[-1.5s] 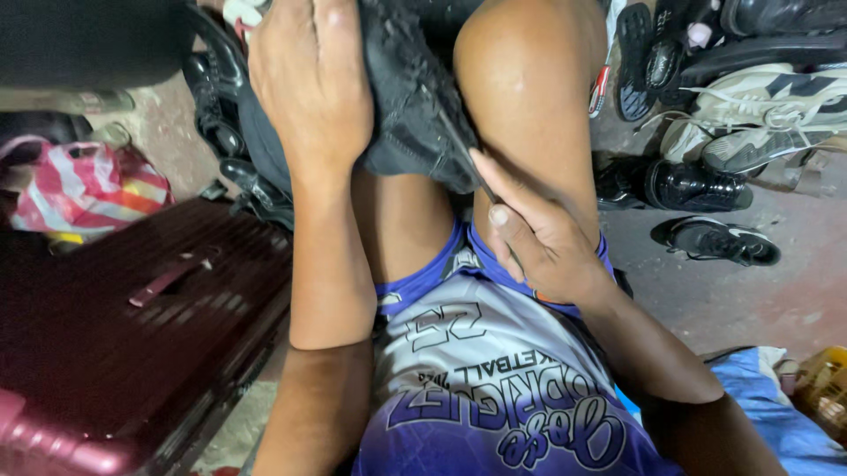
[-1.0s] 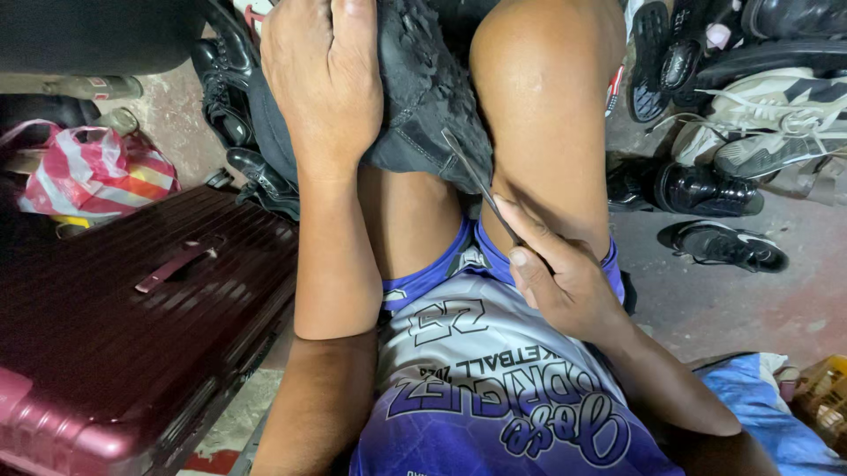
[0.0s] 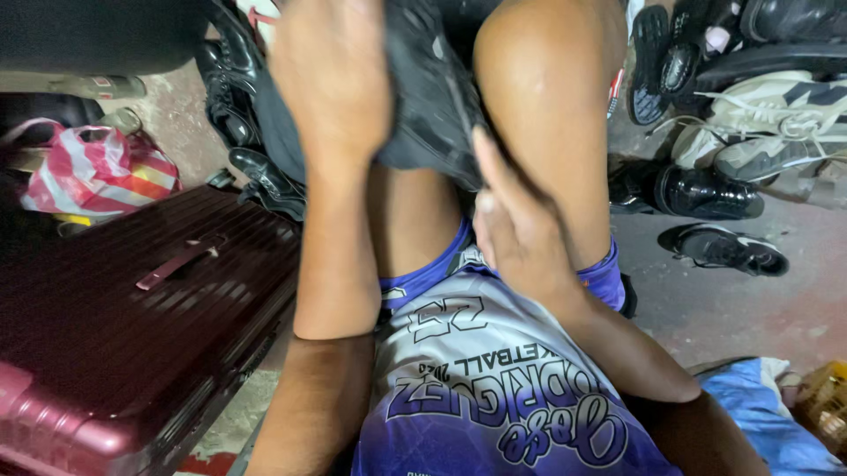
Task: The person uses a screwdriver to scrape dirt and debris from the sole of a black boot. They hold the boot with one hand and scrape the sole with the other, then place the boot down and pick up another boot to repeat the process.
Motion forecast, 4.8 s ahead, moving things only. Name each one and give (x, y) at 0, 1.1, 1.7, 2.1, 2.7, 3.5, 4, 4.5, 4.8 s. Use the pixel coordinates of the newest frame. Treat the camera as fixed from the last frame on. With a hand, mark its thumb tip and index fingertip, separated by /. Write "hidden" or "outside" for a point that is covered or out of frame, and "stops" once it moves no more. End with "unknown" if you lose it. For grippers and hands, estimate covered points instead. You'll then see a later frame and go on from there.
black boot with worn sole: (421, 95) (397, 94) (409, 98) (415, 93) (411, 98) stops
screwdriver with yellow and black handle: (484, 172) (463, 183) (492, 204) (451, 126) (482, 190) (498, 208) (481, 178) (503, 220) (497, 221)
left hand: outside outside (326, 31)/(343, 26) (347, 11)/outside (314, 26)/outside (315, 17)/(358, 3) (324, 4)/outside (327, 9)/(340, 20) (327, 4)/(337, 28)
right hand: (488, 197)/(479, 136) (470, 207)/(455, 149) (501, 231)/(484, 178) (466, 179)/(457, 117) (494, 215)/(477, 163) (506, 231)/(489, 178) (487, 204)/(469, 143) (507, 240)/(494, 190) (503, 244)/(488, 192)

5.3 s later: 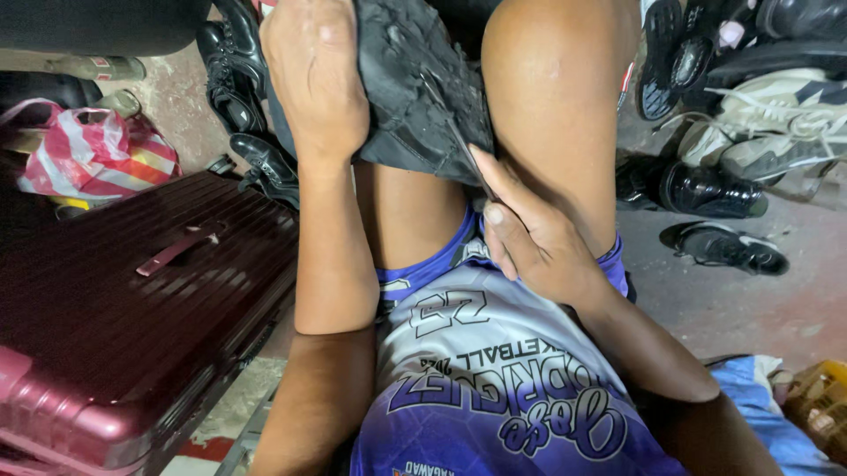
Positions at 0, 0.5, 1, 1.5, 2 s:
black boot with worn sole: (413, 93) (417, 96) (414, 88) (405, 90) (383, 130)
screwdriver with yellow and black handle: (486, 188) (501, 201) (503, 200) (458, 225) (455, 215)
left hand: outside/(346, 3) (338, 0)/(348, 8) (325, 1)/outside (285, 33)/outside (232, 93)/(323, 30)
right hand: (494, 211)/(478, 151) (505, 220)/(489, 165) (511, 210)/(479, 159) (474, 238)/(442, 183) (473, 230)/(443, 183)

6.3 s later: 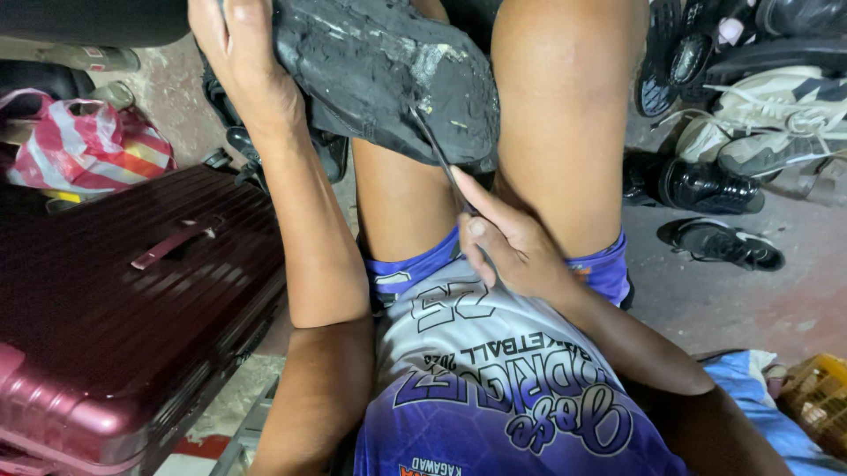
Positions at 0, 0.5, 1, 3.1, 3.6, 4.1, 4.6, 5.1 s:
black boot with worn sole: (384, 77) (394, 82) (406, 88) hidden hidden outside outside outside
screwdriver with yellow and black handle: (466, 209) (481, 218) (455, 170) (488, 101) (539, 29) (713, 21) outside outside
right hand: (474, 224)/(455, 173) (491, 237)/(469, 186) (463, 192)/(456, 139) (466, 135)/(463, 76) (488, 39)/(499, 25) outside outside outside

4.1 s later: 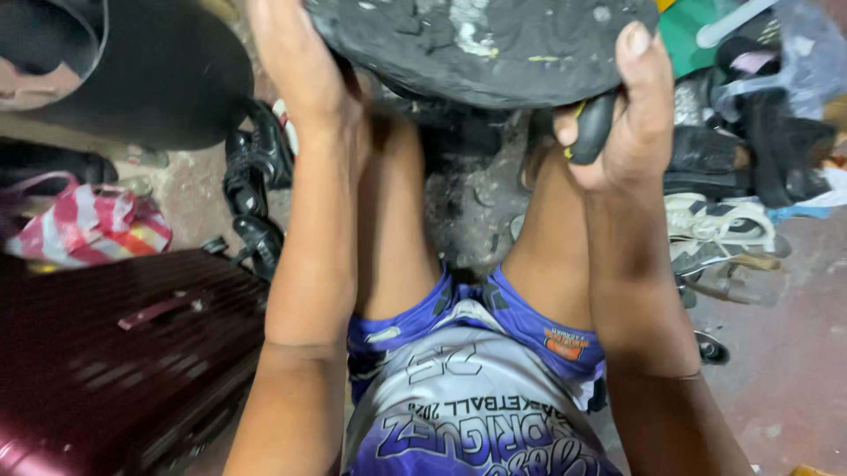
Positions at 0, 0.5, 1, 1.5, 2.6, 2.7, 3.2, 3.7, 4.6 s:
black boot with worn sole: (476, 40) (569, 93) (560, 89) (545, 101) (525, 133) (526, 130) (523, 109) (522, 123) (472, 127)
screwdriver with yellow and black handle: (589, 130) (644, 133) (622, 117) (596, 123) (583, 141) (587, 137) (599, 68) (601, 76) (542, 221)
right hand: (631, 39)/(599, 24) (692, 50)/(662, 61) (649, 44)/(619, 63) (613, 48)/(585, 64) (594, 59)/(580, 60) (595, 52)/(580, 56) (556, 72)/(567, 51) (569, 83)/(570, 67) (543, 238)/(544, 199)

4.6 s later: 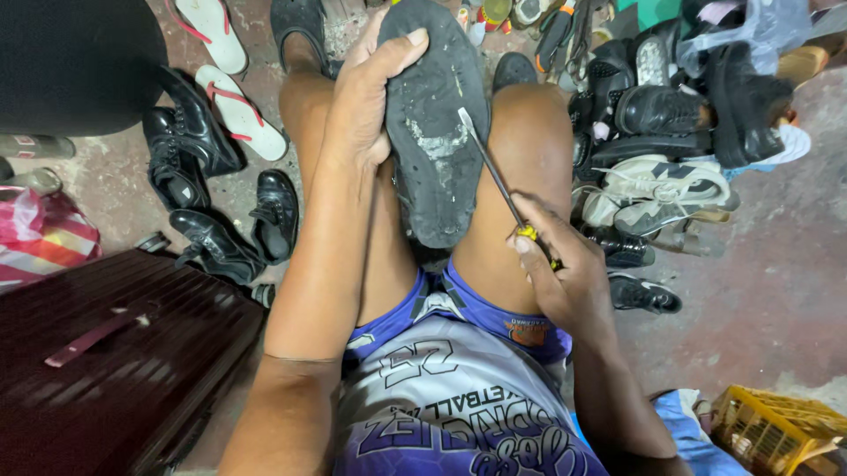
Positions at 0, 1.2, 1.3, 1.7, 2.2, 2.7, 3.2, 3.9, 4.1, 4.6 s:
black boot with worn sole: (437, 122) (433, 114) (435, 119) (429, 126) (431, 125) (432, 130) (425, 127) (424, 129) (425, 133) (417, 117)
screwdriver with yellow and black handle: (519, 222) (511, 178) (534, 163) (509, 224) (480, 221) (496, 224) (466, 219) (476, 230) (471, 228) (451, 203)
left hand: (419, 38)/(430, 13) (395, 6)/(430, 5) (398, 6)/(434, 7) (374, 19)/(401, 8) (373, 24)/outside (379, 33)/(397, 17) (363, 35)/(385, 22) (359, 32)/(383, 14) (355, 37)/(381, 27) (351, 30)/(377, 18)
right hand: (520, 241)/(520, 197) (520, 183)/(493, 149) (549, 170)/(519, 141) (511, 236)/(501, 190) (475, 219)/(469, 175) (493, 231)/(487, 186) (472, 244)/(465, 201) (477, 236)/(469, 194) (480, 253)/(473, 213) (458, 222)/(449, 182)

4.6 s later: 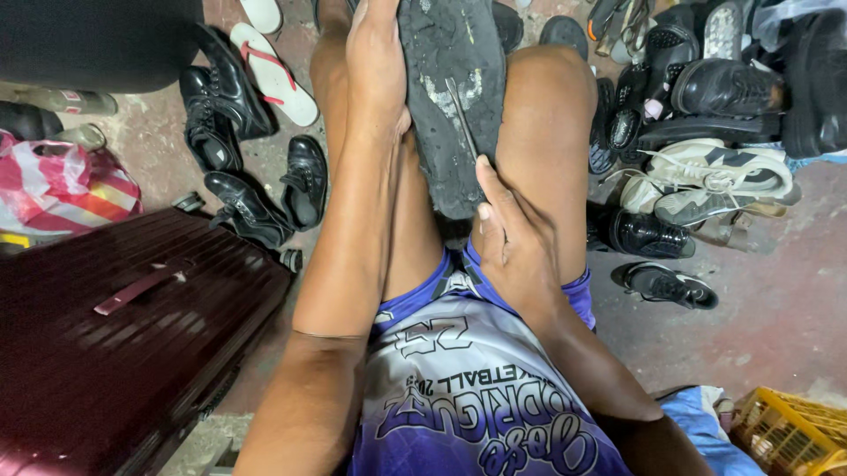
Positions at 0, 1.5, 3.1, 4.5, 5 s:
black boot with worn sole: (454, 87) (466, 105) (455, 98) (438, 90) (449, 94)
screwdriver with yellow and black handle: (484, 185) (500, 212) (494, 154) (506, 216) (524, 201)
left hand: outside (395, 1)/outside outside (426, 37)/(414, 39) outside
right hand: (489, 205)/(483, 162) (507, 236)/(502, 194) (491, 188)/(483, 136) (490, 229)/(500, 191) (530, 222)/(530, 173)

